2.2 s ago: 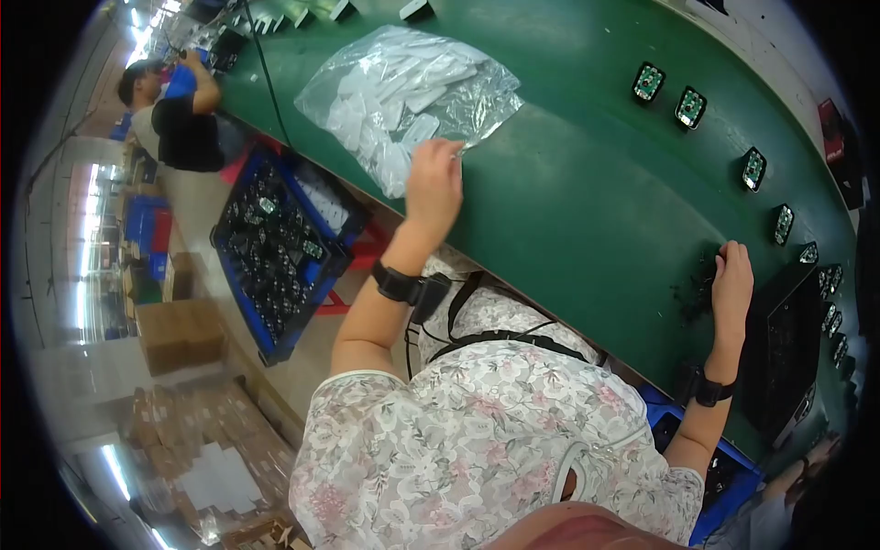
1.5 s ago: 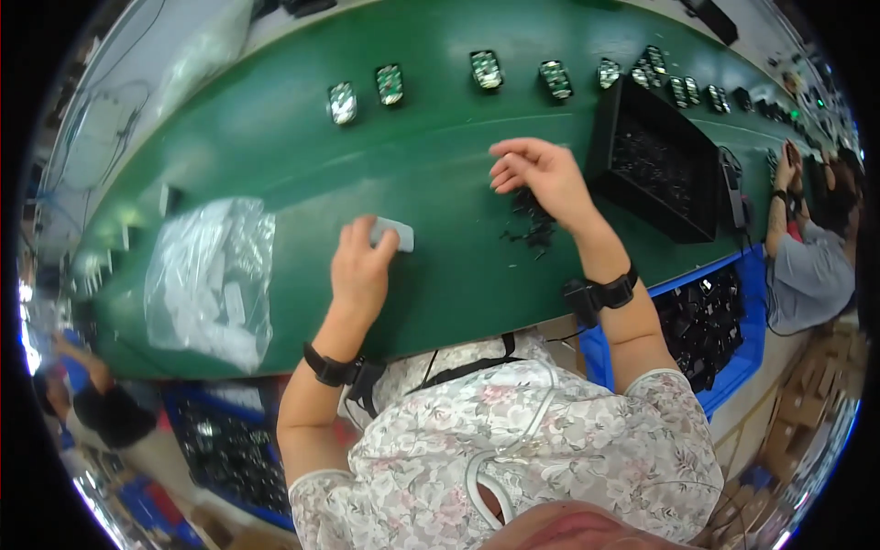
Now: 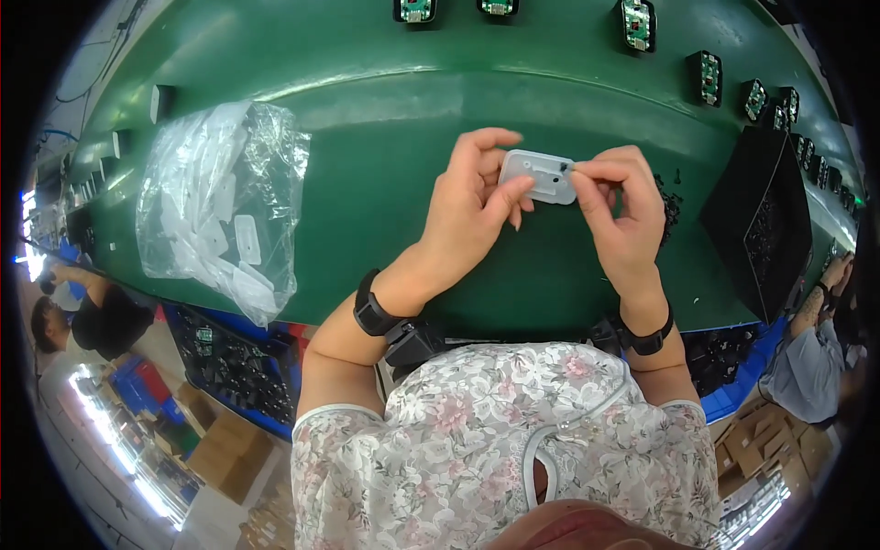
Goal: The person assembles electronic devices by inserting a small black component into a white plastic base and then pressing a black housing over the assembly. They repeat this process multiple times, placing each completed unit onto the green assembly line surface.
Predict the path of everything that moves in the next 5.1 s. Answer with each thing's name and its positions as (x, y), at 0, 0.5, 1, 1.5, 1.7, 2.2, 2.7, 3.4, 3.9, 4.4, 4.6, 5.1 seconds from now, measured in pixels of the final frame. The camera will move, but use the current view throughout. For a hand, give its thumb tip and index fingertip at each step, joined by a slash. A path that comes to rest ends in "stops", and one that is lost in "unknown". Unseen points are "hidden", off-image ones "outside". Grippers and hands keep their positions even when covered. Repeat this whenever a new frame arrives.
white plastic base: (538, 177) (569, 194) (490, 176) (511, 169) (509, 172) (517, 193) (419, 152) (467, 167) hidden hidden hidden outside
black housing with circuit board: (498, 5) (498, 5) (498, 5) hidden hidden hidden outside (555, 104) (469, 164) (479, 166) (487, 137) (345, 0)
small black component: (564, 168) (598, 123) (551, 154) (508, 180) (502, 181) (508, 194) (430, 133) (485, 156) hidden hidden hidden hidden
left hand: (529, 172)/(526, 158) (568, 225)/(560, 167) (476, 151)/(481, 144) (505, 194)/(503, 164) (496, 189)/(495, 163) (504, 197)/(508, 172) (422, 109)/(426, 101) (459, 176)/(467, 135) (425, 165)/(456, 124) (443, 183)/(470, 137) (467, 153)/(467, 108) outside/(322, 0)
right hand: (572, 178)/(575, 168) (601, 135)/(606, 134) (554, 168)/(560, 163) (520, 187)/(526, 186) (516, 190)/(525, 186) (522, 197)/(542, 188) outside (566, 113)/(567, 75) (508, 171)/(488, 136) (502, 179)/(483, 144) (517, 135)/(505, 94) (679, 158)/(687, 154)

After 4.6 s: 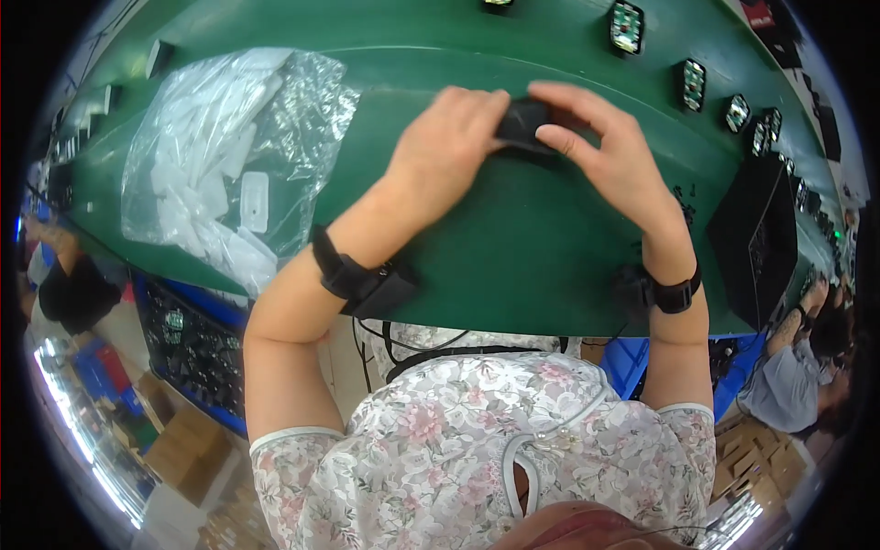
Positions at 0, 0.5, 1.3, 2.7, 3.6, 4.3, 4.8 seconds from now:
white plastic base: hidden hidden (266, 182) (533, 162) (488, 133) (514, 156) (529, 170)
black housing with circuit board: (524, 125) outside hidden hidden hidden hidden hidden
black housing with circuit board: (498, 3) (498, 3) hidden hidden hidden (583, 32) (597, 143)
small black component: hidden hidden hidden (522, 176) (478, 127) hidden hidden
left hand: (495, 143)/(505, 98) outside (281, 199)/(253, 181) (516, 186)/(522, 155) (454, 113)/(458, 107) (527, 170)/(504, 135) (505, 163)/(517, 147)
right hand: (550, 129)/(543, 90) (679, 175)/(686, 172) (649, 161)/(649, 155) (535, 180)/(544, 181) (508, 120)/(515, 99) (562, 38)/(563, 7) (603, 146)/(602, 110)

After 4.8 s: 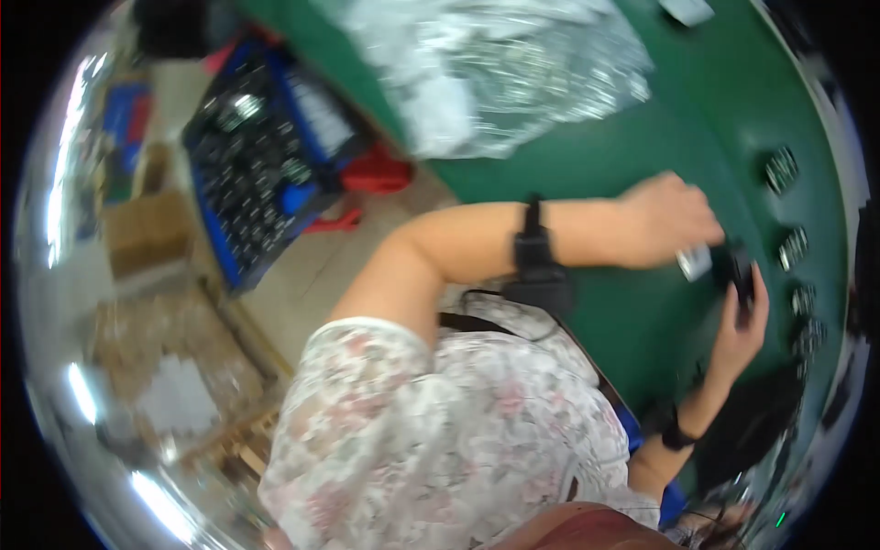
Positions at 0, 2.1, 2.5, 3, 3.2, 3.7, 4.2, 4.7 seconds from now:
black housing with circuit board: (740, 282) (706, 245) hidden hidden hidden hidden hidden hidden
small black component: hidden hidden hidden hidden hidden hidden (730, 260) (706, 263)
left hand: (685, 239)/(700, 237) (678, 232)/(710, 213) (705, 17)/(702, 39) outside (517, 24)/(512, 22) (526, 31)/(526, 16) (705, 266)/(709, 236) (703, 262)/(711, 248)
right hand: (736, 285)/(754, 264) (715, 253)/(721, 225) (771, 339)/(778, 331) (735, 341)/(742, 335) (737, 340)/(741, 335) (744, 317)/(745, 315) (734, 274)/(734, 267) (713, 274)/(714, 276)

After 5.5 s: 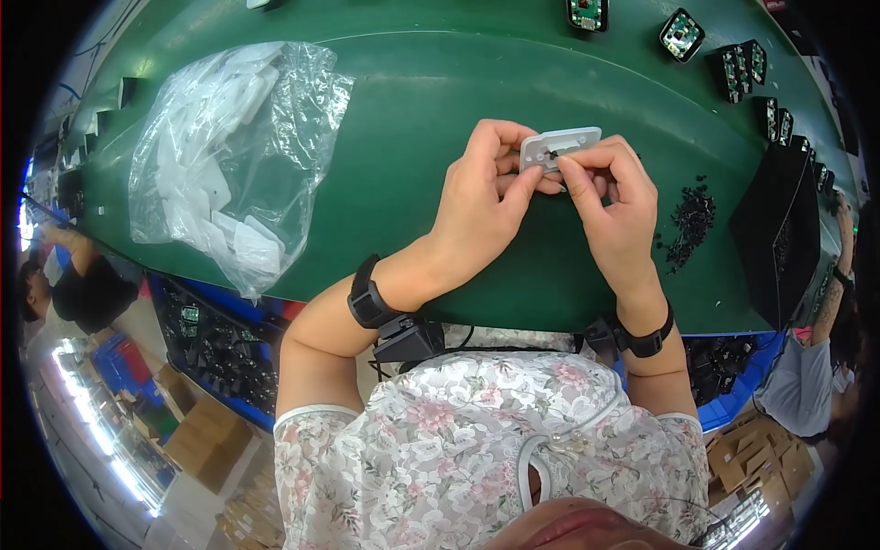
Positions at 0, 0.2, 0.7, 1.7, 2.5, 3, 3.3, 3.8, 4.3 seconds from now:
white plastic base: (560, 148) (559, 149) (553, 150) (558, 170) (502, 136) (523, 146) (497, 148) (491, 79) (484, 25)
black housing with circuit board: hidden hidden hidden hidden outside (624, 145) (546, 142) (517, 148) hidden
small black component: (553, 155) (548, 161) (553, 161) hidden (497, 125) (526, 141) hidden hidden hidden
left hand: (538, 164)/(530, 139) (542, 168)/(534, 148) (542, 157)/(528, 148) (551, 165)/(542, 139) (499, 102)/(484, 85) (502, 158)/(517, 109) (463, 152)/(498, 102) (455, 165)/(508, 127) (460, 38)/(450, 26)
right hand: (567, 163)/(573, 163) (565, 163)/(573, 167) (573, 160)/(586, 158) (558, 172)/(566, 159) outside (640, 162)/(655, 119) (581, 165)/(572, 119) (547, 166)/(525, 124) (645, 90)/(643, 60)

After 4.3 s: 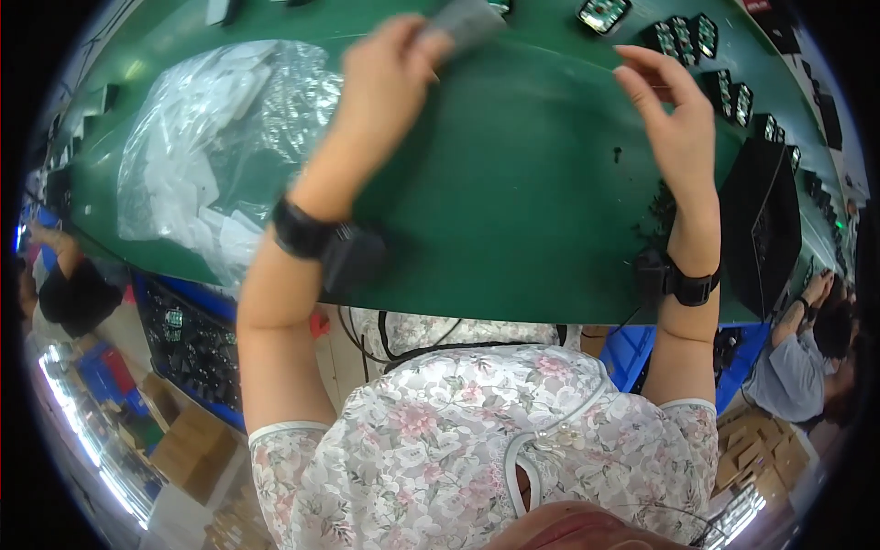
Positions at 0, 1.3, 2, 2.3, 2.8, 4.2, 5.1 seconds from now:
white plastic base: (461, 23) outside stops
white plastic base: hidden (207, 181) (444, 152) (518, 135) (524, 136) (499, 131) (496, 124)
small black component: hidden hidden (522, 158) (527, 148) (522, 150) (496, 133) (496, 130)
left hand: (438, 37)/(428, 26) (228, 204)/(198, 183) (410, 150)/(420, 128) (512, 154)/(513, 137) (513, 167)/(510, 138) (483, 132)/(476, 122) (485, 129)/(476, 121)
right hand: (619, 83)/(617, 54) (576, 151)/(570, 139) (535, 151)/(528, 142) (543, 151)/(540, 140) (536, 149)/(544, 147) (499, 139)/(517, 126) (515, 128)/(534, 98)

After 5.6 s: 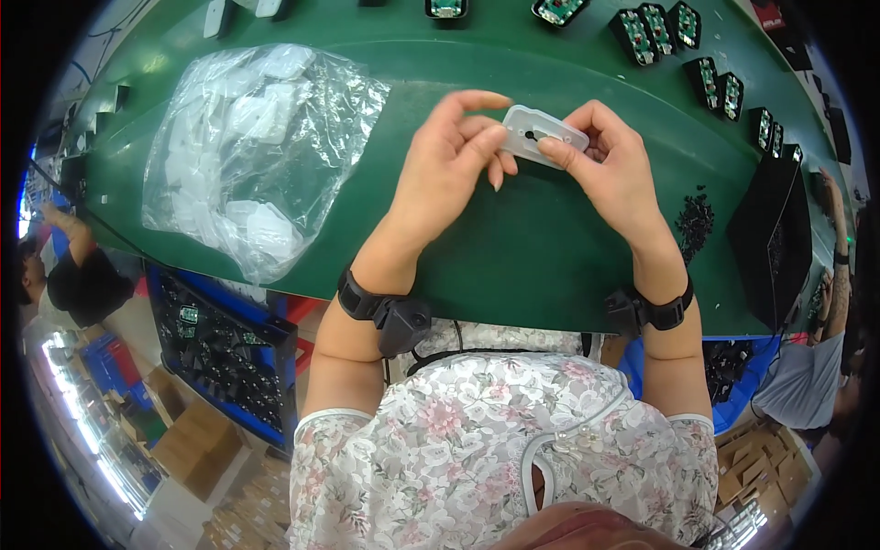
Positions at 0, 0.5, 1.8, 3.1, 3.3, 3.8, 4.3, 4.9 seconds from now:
white plastic base: (543, 137) (486, 147) hidden hidden hidden hidden hidden hidden
black housing with circuit board: (445, 7) (435, 11) (538, 165) hidden hidden hidden hidden hidden
left hand: (504, 130)/(507, 113) (463, 117)/(462, 109) (475, 171)/(525, 140) outside outside/(364, 12) (260, 183)/(260, 173) (279, 137)/(288, 114) (522, 156)/(535, 123)
right hand: (543, 144)/(559, 135) outside (564, 171)/(546, 135) (687, 196)/(692, 189) (692, 197)/(696, 193) (714, 174)/(711, 168) (662, 174)/(658, 156) (568, 165)/(565, 157)

